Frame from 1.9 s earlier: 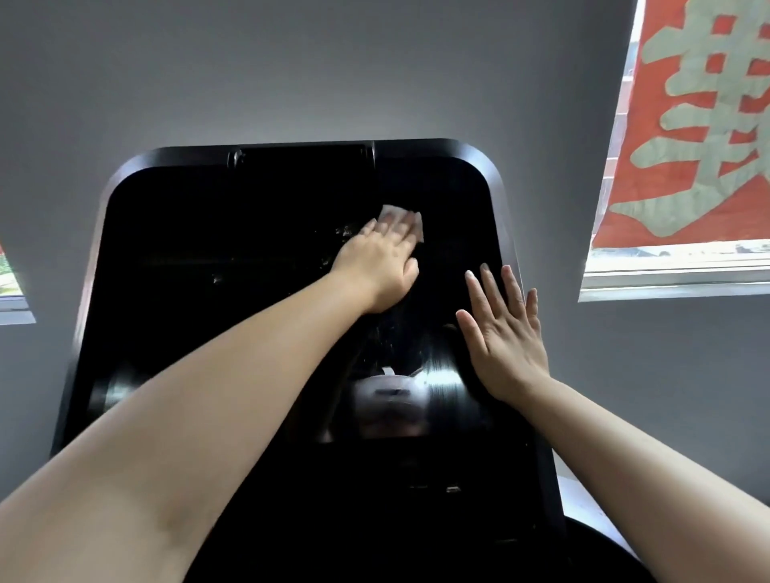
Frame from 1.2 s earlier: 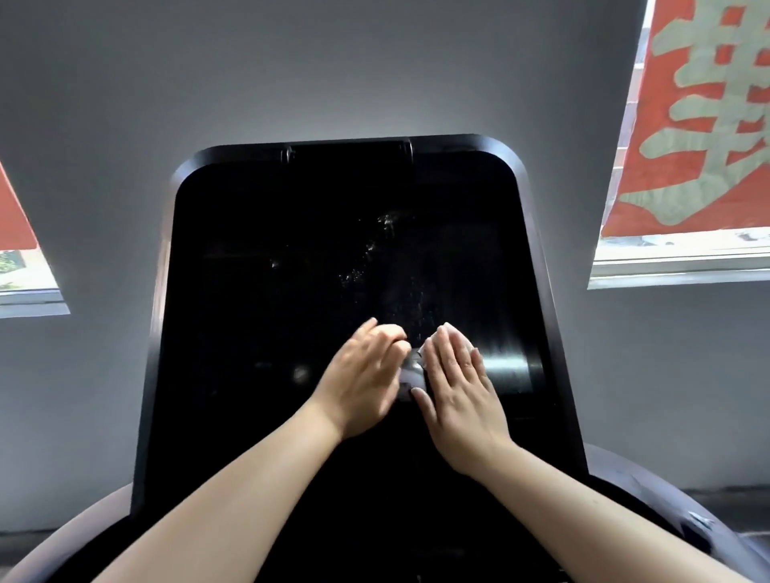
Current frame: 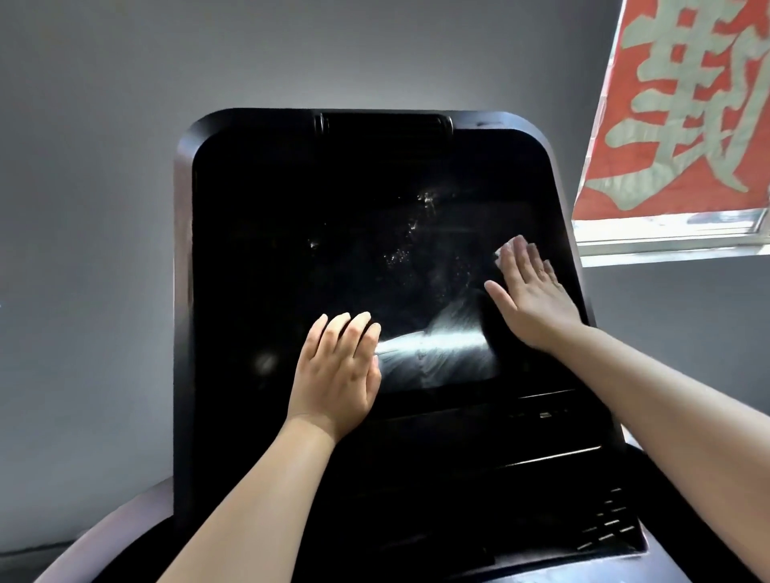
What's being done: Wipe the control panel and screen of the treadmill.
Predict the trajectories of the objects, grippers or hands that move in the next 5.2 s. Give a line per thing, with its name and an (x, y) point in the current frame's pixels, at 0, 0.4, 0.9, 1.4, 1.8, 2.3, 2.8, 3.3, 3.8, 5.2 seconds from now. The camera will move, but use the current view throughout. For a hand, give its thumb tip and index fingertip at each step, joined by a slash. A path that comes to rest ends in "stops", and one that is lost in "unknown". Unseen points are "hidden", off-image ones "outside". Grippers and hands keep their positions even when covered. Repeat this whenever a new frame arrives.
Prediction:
small white folded wipe: (510, 250) (476, 261) (480, 235) (434, 290) (442, 291) (460, 283) (454, 284) (477, 291) (450, 346) (417, 227)
left hand: (370, 351)/(367, 324) (372, 352)/(366, 324) (372, 352)/(366, 325) (372, 353)/(367, 322) (372, 355)/(368, 323) (373, 355)/(368, 322) (372, 355)/(366, 324) (372, 355)/(369, 323) (372, 355)/(369, 323) (341, 295)/(342, 271)
right hand: (483, 281)/(505, 240) (462, 300)/(470, 255) (453, 259)/(470, 223) (419, 347)/(427, 303) (444, 336)/(446, 294) (448, 324)/(454, 290) (441, 319)/(439, 298) (484, 275)/(491, 268) (423, 404)/(433, 346) (404, 252)/(405, 207)

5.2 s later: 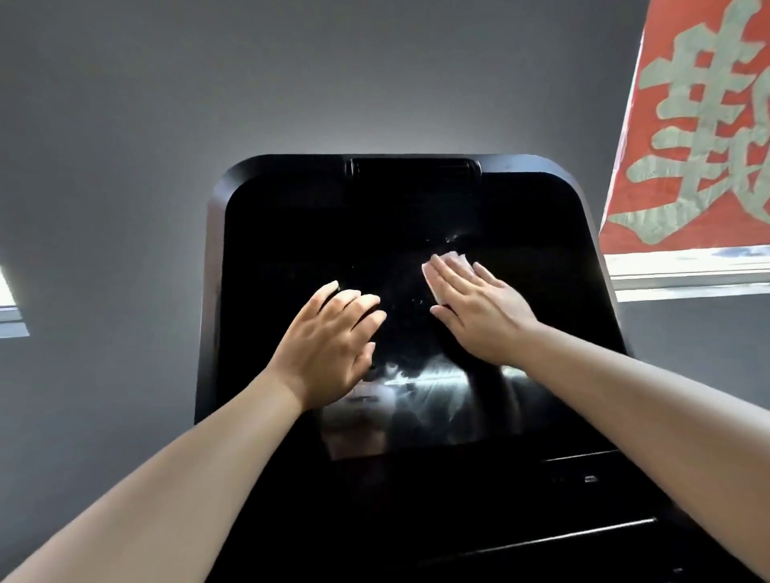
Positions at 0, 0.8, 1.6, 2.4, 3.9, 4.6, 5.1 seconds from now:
small white folded wipe: (446, 270) (389, 257) (408, 279) (473, 254) (449, 337) (450, 382) (329, 377)
left hand: (368, 341)/(369, 315) (307, 324)/(308, 293) (303, 325)/(302, 296) (302, 325)/(302, 299) (302, 325)/(303, 297) (301, 324)/(301, 293) (234, 352)/(230, 312)
right hand: (433, 296)/(434, 249) (373, 285)/(372, 239) (372, 316)/(389, 276) (432, 268)/(452, 235) (406, 381)/(437, 336) (432, 435)/(437, 369) (329, 451)/(316, 384)

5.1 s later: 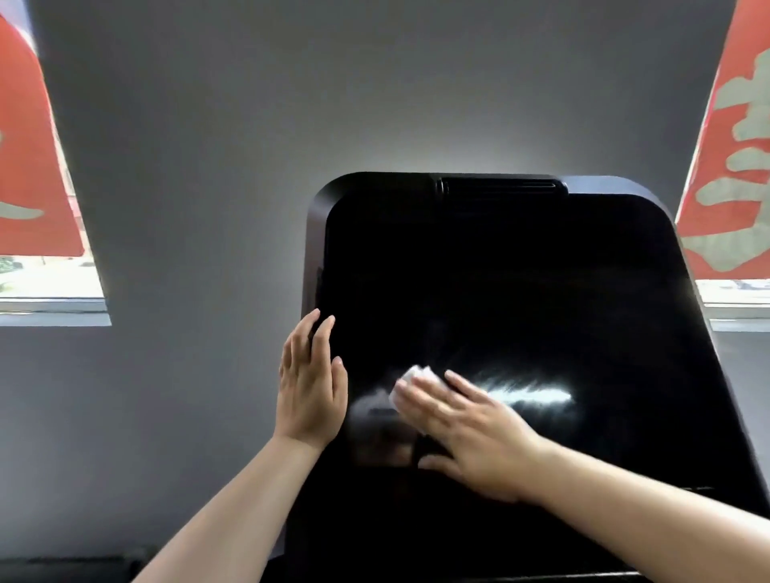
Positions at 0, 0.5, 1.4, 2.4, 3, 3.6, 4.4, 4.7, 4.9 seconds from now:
small white folded wipe: (416, 383) (388, 382) (370, 274) (354, 247) (362, 280) (359, 257) (464, 268) (418, 293) (562, 284)
right hand: (418, 455)/(403, 390) (398, 440)/(372, 396) (373, 309)/(349, 271) (336, 283)/(333, 240) (344, 321)/(343, 278) (332, 284)/(337, 243) (432, 288)/(458, 250) (403, 326)/(402, 278) (539, 308)/(548, 266)

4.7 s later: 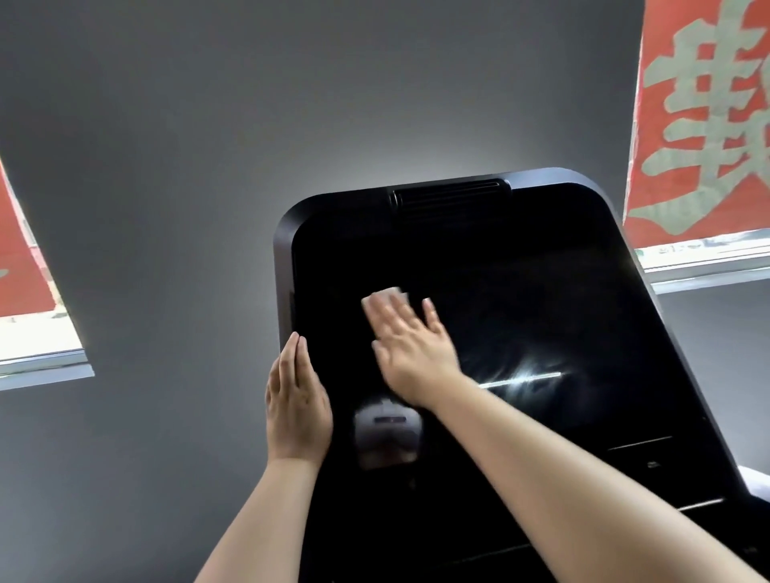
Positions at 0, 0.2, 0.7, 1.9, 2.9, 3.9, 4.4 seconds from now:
small white folded wipe: (385, 302) (515, 274) (378, 321) (479, 331) (618, 343) (575, 358) (473, 376)
right hand: (376, 335)/(369, 290) (499, 299)/(501, 259) (355, 363)/(361, 312) (467, 374)/(466, 323) (591, 366)/(607, 328) (596, 393)/(569, 358) (478, 373)/(480, 362)

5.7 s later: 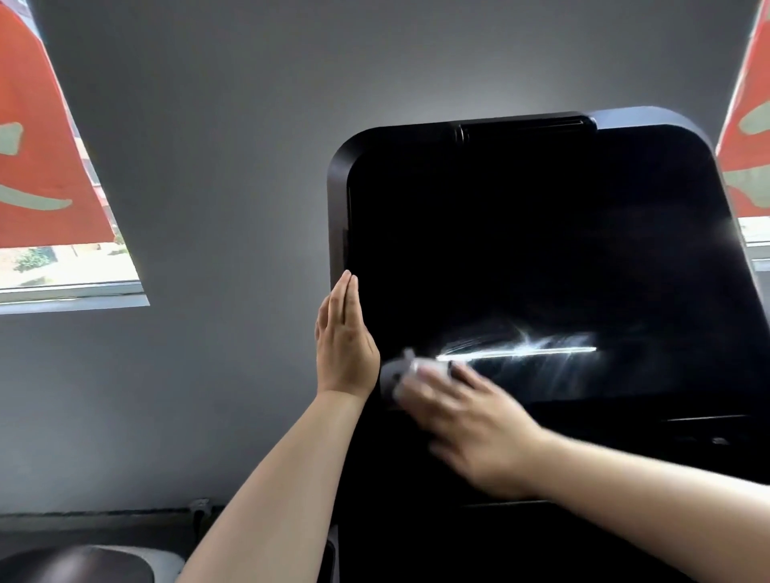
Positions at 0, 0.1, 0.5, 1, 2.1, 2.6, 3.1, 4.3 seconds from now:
small white folded wipe: (426, 375) (431, 444) (447, 362) (467, 403) (584, 349) (599, 334) (678, 316) (732, 374)
left hand: (349, 320)/(346, 279) (349, 320)/(346, 278) (349, 321)/(345, 279) (354, 316)/(353, 276) (500, 448)/(487, 396) (530, 460)/(505, 413) (554, 468)/(534, 413) (590, 504)/(564, 438)
right hand: (435, 444)/(404, 389) (461, 494)/(418, 451) (452, 432)/(425, 378) (484, 477)/(449, 420) (594, 399)/(568, 350) (609, 385)/(588, 337) (662, 349)/(666, 301) (712, 409)/(714, 354)

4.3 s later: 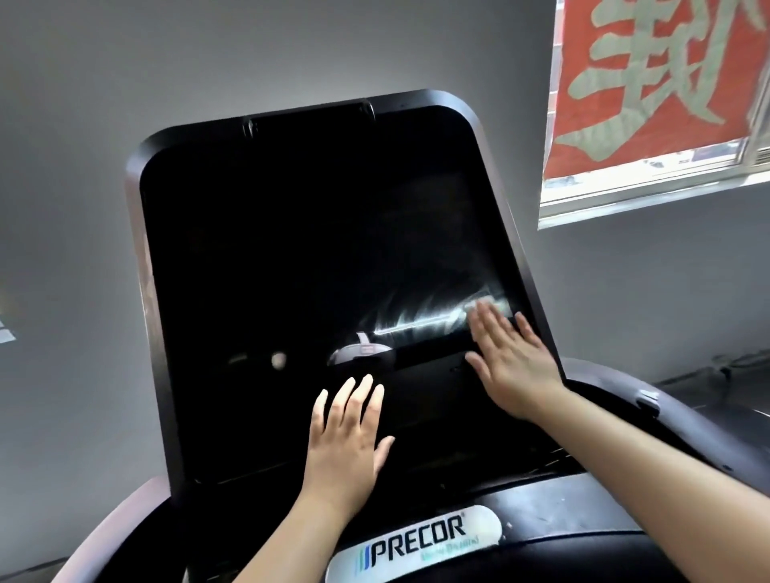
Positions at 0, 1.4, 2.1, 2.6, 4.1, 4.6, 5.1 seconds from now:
small white folded wipe: (484, 310) (503, 281) (423, 392) (268, 424) (372, 442) (308, 431) (298, 441)
left hand: (387, 436)/(370, 388) (390, 436)/(373, 389) (296, 529)/(295, 456) (203, 579)/(201, 493) outside/(209, 504) (232, 556)/(249, 476) (228, 582)/(246, 491)
right hand: (468, 340)/(477, 296) (480, 311)/(499, 274) (426, 433)/(426, 383) (250, 491)/(259, 425) (392, 491)/(373, 440) (333, 493)/(316, 439) (293, 511)/(294, 443)

